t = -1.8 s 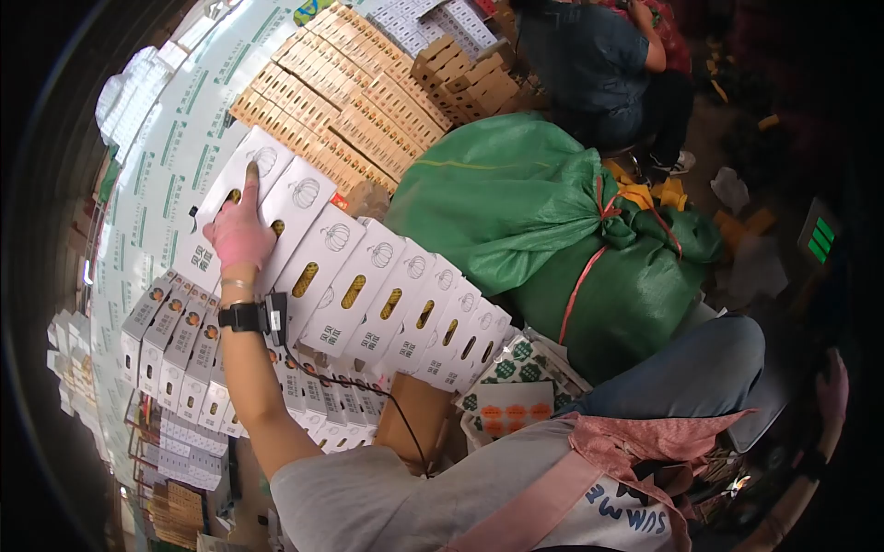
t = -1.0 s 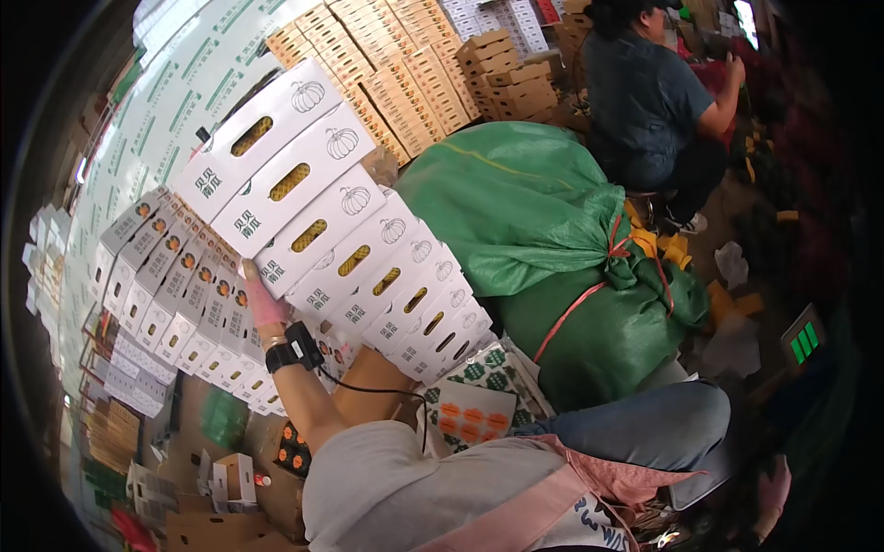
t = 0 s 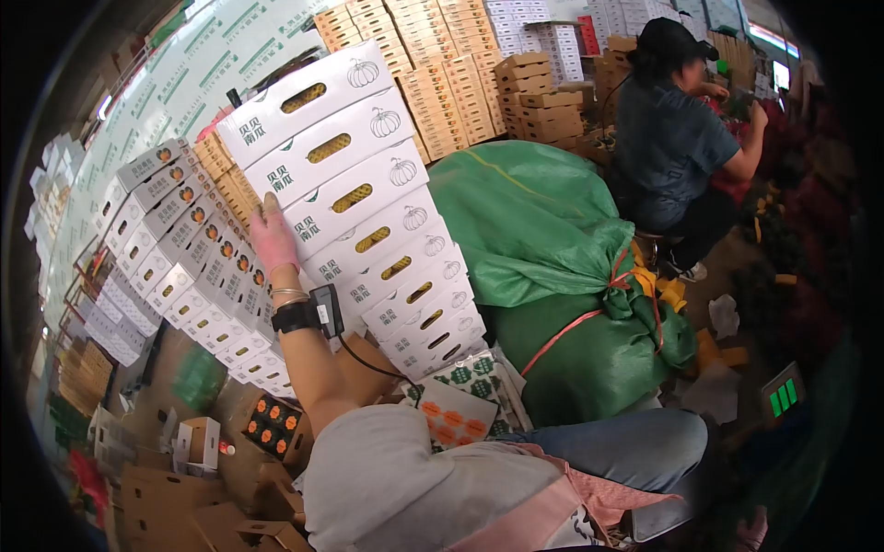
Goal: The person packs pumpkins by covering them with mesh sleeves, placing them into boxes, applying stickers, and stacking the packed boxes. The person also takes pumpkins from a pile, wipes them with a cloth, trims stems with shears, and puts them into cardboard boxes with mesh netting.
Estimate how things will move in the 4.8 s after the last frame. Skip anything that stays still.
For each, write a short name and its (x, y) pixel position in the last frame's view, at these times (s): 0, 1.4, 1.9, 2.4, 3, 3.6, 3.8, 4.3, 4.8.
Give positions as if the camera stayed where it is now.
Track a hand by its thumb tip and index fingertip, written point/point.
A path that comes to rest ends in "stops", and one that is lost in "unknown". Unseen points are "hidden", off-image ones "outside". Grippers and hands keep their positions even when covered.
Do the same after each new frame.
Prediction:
left hand: (275, 192)/(257, 199) (316, 150)/(343, 89) (327, 140)/(341, 100) (324, 127)/(321, 93) (666, 387)/(687, 399) (677, 450)/(686, 462) (673, 452)/(683, 463) (691, 424)/(697, 445) (666, 477)/(684, 492)
right hand: (742, 519)/(752, 507) (755, 526)/(773, 511) (750, 521)/(770, 496) unknown

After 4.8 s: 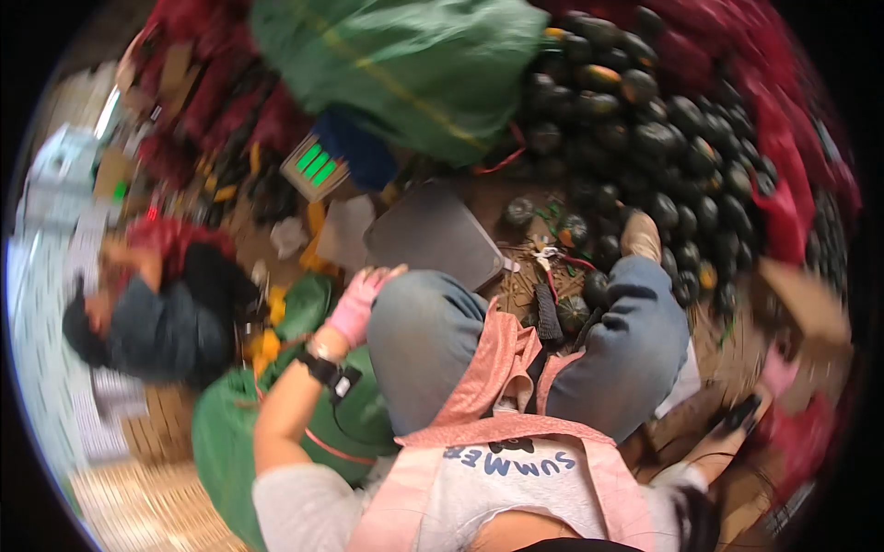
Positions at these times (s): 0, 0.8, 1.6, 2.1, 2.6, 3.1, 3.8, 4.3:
open brown cardboard box: (801, 310) (412, 244) (431, 231) (434, 219) (434, 235) stops
dark pumpkin with orange patch: (573, 230) (573, 230) (573, 230) (573, 230) (573, 230) (532, 202) (436, 223) (433, 220)
left hand: (394, 314)/(406, 280) (413, 307)/(421, 290) (432, 291)/(434, 272) (457, 253)/(459, 237) (452, 263)/(453, 245) (468, 248)/(471, 233) (429, 206)/(428, 208) (427, 209)/(405, 200)
right hand: (793, 343)/(792, 329) (582, 243)/(594, 235) (518, 227)/(510, 198) (531, 206)/(524, 204) (526, 219)/(532, 198) (556, 199)/(532, 191) (514, 228)/(518, 231) (546, 311)/(559, 315)

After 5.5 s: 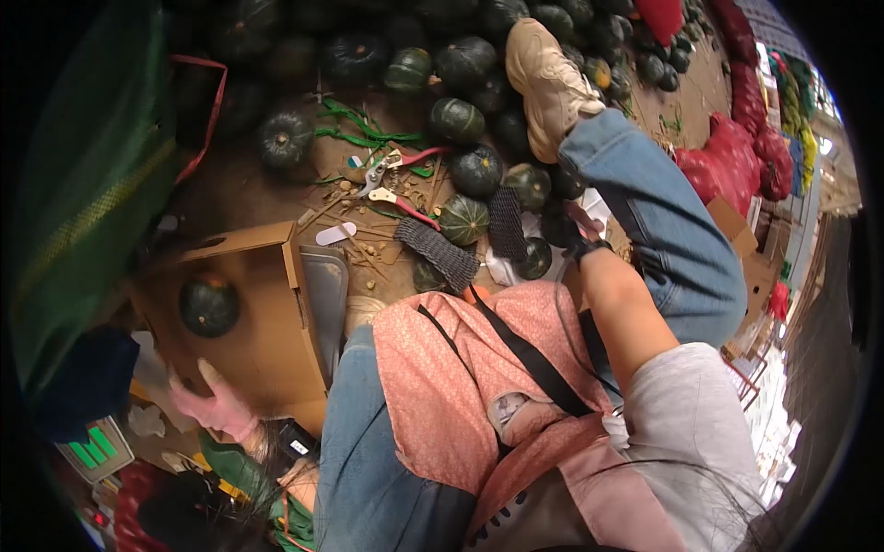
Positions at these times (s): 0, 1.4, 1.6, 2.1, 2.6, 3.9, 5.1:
light-striped green pumpkin: (561, 224) (262, 328) (261, 322) (260, 313) stops
large dark green pumpkin: hidden (503, 8) (499, 10) (435, 6) (403, 24) (73, 384) (114, 433)
blue cloth: (83, 386) (83, 386) (83, 386) (83, 386) (83, 386) (68, 391) (58, 403)
left hand: (201, 359)/(169, 363) (262, 341)/(237, 327) (259, 345)/(246, 329) (272, 345)/(255, 330) (242, 350)/(230, 336) (143, 393)/(117, 368) (103, 483)/(69, 392)
right hand: (549, 213)/(559, 205) (487, 21)/outside (461, 9)/outside outside outside (90, 421)/(53, 333) (129, 462)/(85, 395)

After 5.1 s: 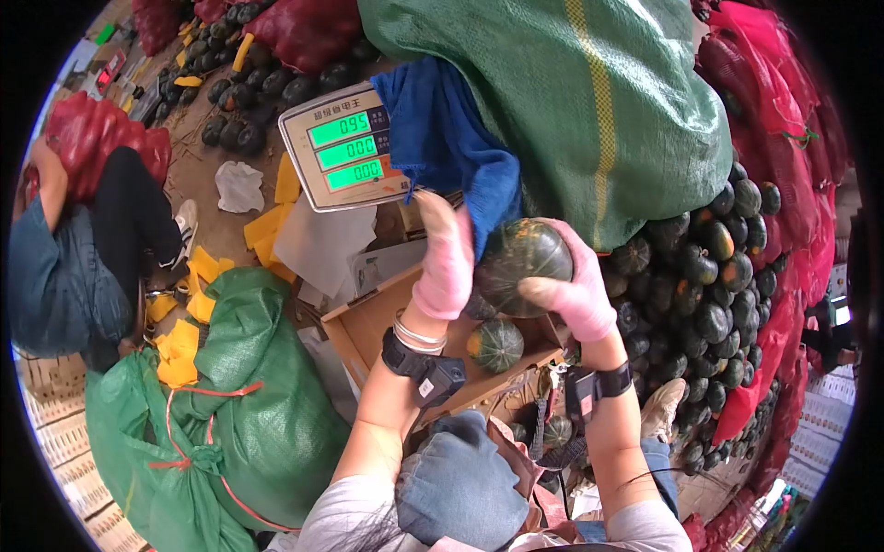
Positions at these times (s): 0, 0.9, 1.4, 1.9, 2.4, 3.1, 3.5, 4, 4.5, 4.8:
large dark green pumpkin: (522, 266) (736, 516) (652, 546) (644, 539) (646, 547) (639, 547) stops
blue cloth: (449, 138) (434, 148) (427, 152) stops
small white wiping wad: hidden outside (573, 483) (638, 539) (641, 541) (649, 539) (632, 549) stops
left hand: (408, 194)/(486, 178) (721, 546)/(730, 490) outside/(656, 533) outside/(648, 530) outside/(650, 536) outside/(655, 535) (621, 551)/(657, 537) outside/(655, 541) (619, 551)/(654, 536) (620, 549)/(652, 531)
right hand: (519, 287)/(526, 228) outside/(723, 499) (584, 489)/(583, 489) (636, 550)/(644, 551) (642, 547)/(652, 544) outside/(656, 551) outside outside outside outside

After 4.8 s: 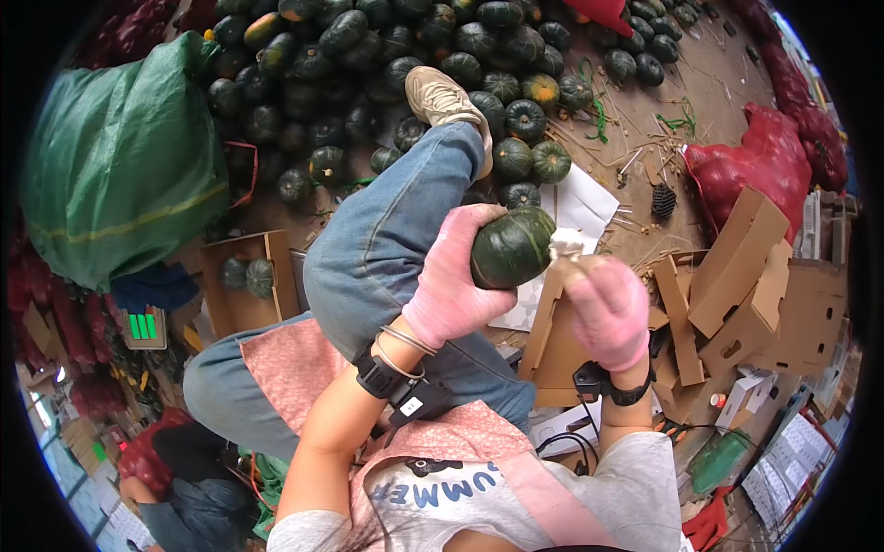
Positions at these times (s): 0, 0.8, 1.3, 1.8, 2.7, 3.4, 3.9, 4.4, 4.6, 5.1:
large dark green pumpkin: (512, 248) (514, 258) (506, 284) (139, 449) (186, 277) (161, 296) (153, 291) (143, 318) (146, 297) (145, 297)
blue cloth: (152, 287) (152, 287) (152, 287) (152, 287) (154, 281) (136, 293) (133, 298) (132, 294) (136, 296) (129, 302)
small white wiping wad: (568, 244) (567, 227) (657, 171) hidden hidden hidden hidden hidden hidden hidden
left hand: (506, 284)/(503, 213) (505, 318)/(514, 226) (466, 337)/(504, 246) (150, 480)/(126, 413) (168, 318)/(175, 301) (150, 308)/(153, 290) (142, 307)/(140, 295) (164, 302)/(157, 300) (154, 320)/(155, 297) (133, 315)/(136, 291)
right hand: (582, 281)/(570, 253) (581, 271)/(583, 255) (653, 214)/(668, 195) (108, 298)/(97, 259) (184, 287)/(184, 255) (165, 315)/(158, 277) (158, 309)/(148, 276) (140, 327)/(137, 295) (150, 311)/(138, 277) (150, 311)/(137, 281)

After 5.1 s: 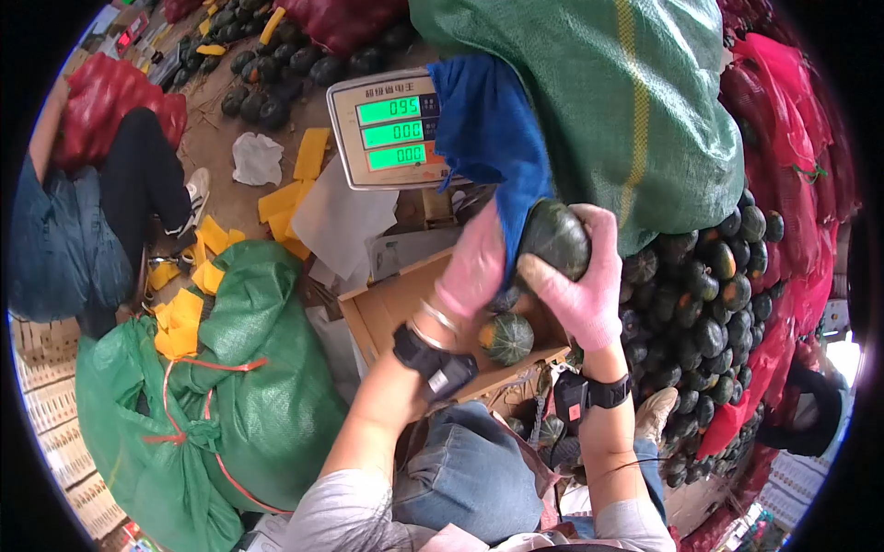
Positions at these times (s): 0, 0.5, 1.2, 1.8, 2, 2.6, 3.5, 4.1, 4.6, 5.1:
large dark green pumpkin: (551, 243) (548, 251) (545, 222) (544, 221) (551, 221) (556, 230) (535, 227) (540, 234) (510, 237) (524, 248)
left hand: (518, 209)/(532, 180) (552, 245)/(544, 197) (522, 181)/(527, 174) (482, 174)/(490, 150) (511, 220)/(514, 192) (500, 229)/(506, 192) (491, 187)/(494, 175) (520, 184)/(521, 157) (474, 220)/(503, 201) (489, 200)/(516, 197)
right hand: (526, 258)/(572, 211) (560, 241)/(568, 214) (539, 236)/(565, 202) (564, 233)/(565, 185) (564, 234)/(568, 189) (563, 242)/(572, 188) (513, 254)/(562, 207) (526, 270)/(552, 193) (507, 285)/(536, 228) (537, 231)/(558, 217)

